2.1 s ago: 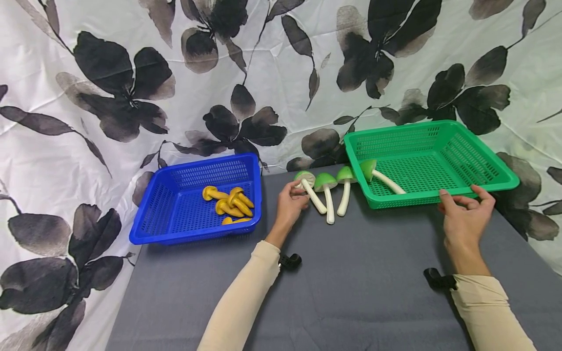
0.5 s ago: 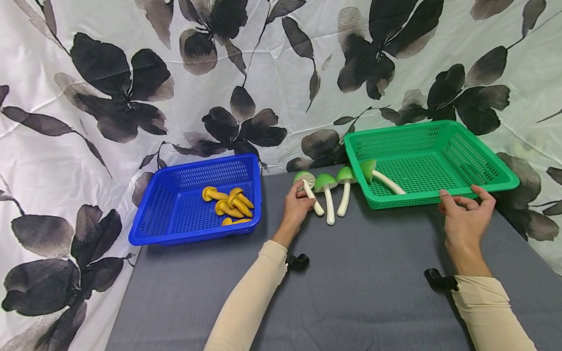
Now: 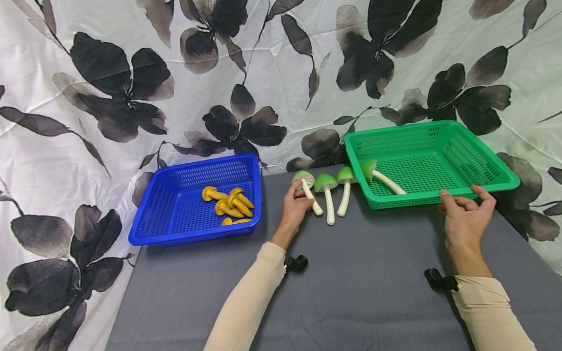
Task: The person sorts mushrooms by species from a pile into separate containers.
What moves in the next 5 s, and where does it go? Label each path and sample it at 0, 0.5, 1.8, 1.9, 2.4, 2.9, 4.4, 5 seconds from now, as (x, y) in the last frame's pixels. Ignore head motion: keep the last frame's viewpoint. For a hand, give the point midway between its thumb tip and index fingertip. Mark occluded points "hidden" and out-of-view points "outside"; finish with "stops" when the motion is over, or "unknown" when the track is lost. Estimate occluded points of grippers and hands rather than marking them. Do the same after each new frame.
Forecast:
green-capped mushroom with white stem: (308, 190) (310, 183) (342, 157) (344, 157) (355, 156) (363, 156) (440, 148) (440, 148)
left hand: (315, 190) (317, 182) (350, 158) (353, 157) (363, 154) (373, 156) (350, 161) (332, 172)

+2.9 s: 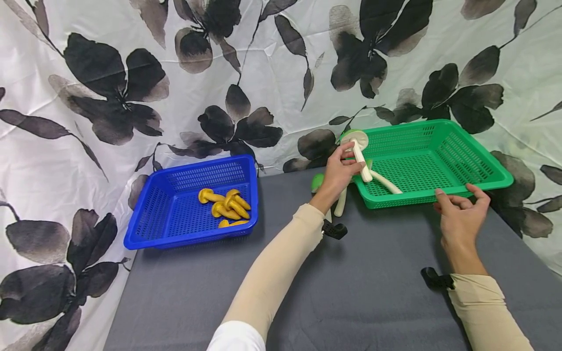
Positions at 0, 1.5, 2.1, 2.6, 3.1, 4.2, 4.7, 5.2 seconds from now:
green-capped mushroom with white stem: (358, 153) (434, 143) stops
left hand: (367, 152) (345, 158) (327, 170) (322, 182) (326, 190) (331, 196) (334, 196) (336, 197)

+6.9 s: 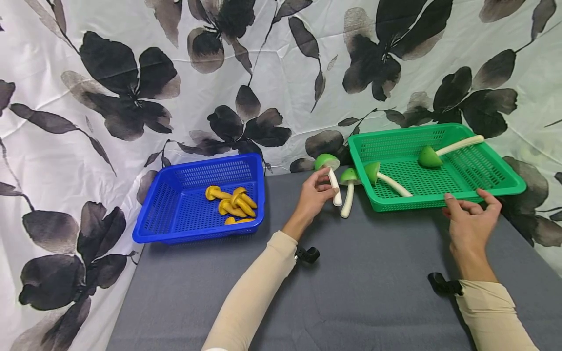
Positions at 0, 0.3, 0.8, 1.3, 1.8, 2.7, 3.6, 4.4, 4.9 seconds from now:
green-capped mushroom with white stem: (332, 176) (337, 173) (344, 165) (351, 161) (358, 160) (370, 162) (377, 175) stops
left hand: (341, 178) (346, 174) (353, 166) (361, 163) (369, 163) (384, 166) (379, 166) (347, 183) (348, 190)

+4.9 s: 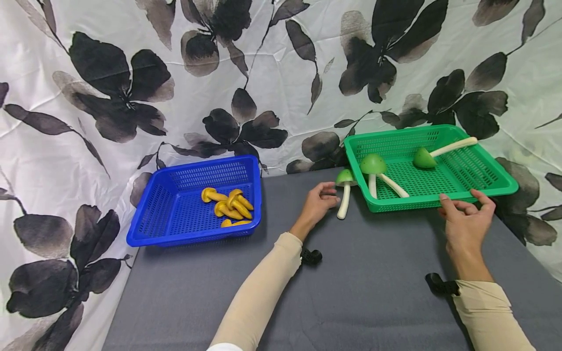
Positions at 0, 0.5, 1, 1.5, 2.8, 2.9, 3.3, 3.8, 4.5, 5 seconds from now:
green-capped mushroom with white stem: (346, 192) (347, 192) (348, 195) (344, 195) (340, 173) (343, 171) (352, 166) (360, 161) (370, 159) (379, 159)
left hand: (345, 191) (351, 194) (357, 196) (351, 194) (348, 175) (350, 173) (359, 168) (367, 164) (378, 161) (389, 161)

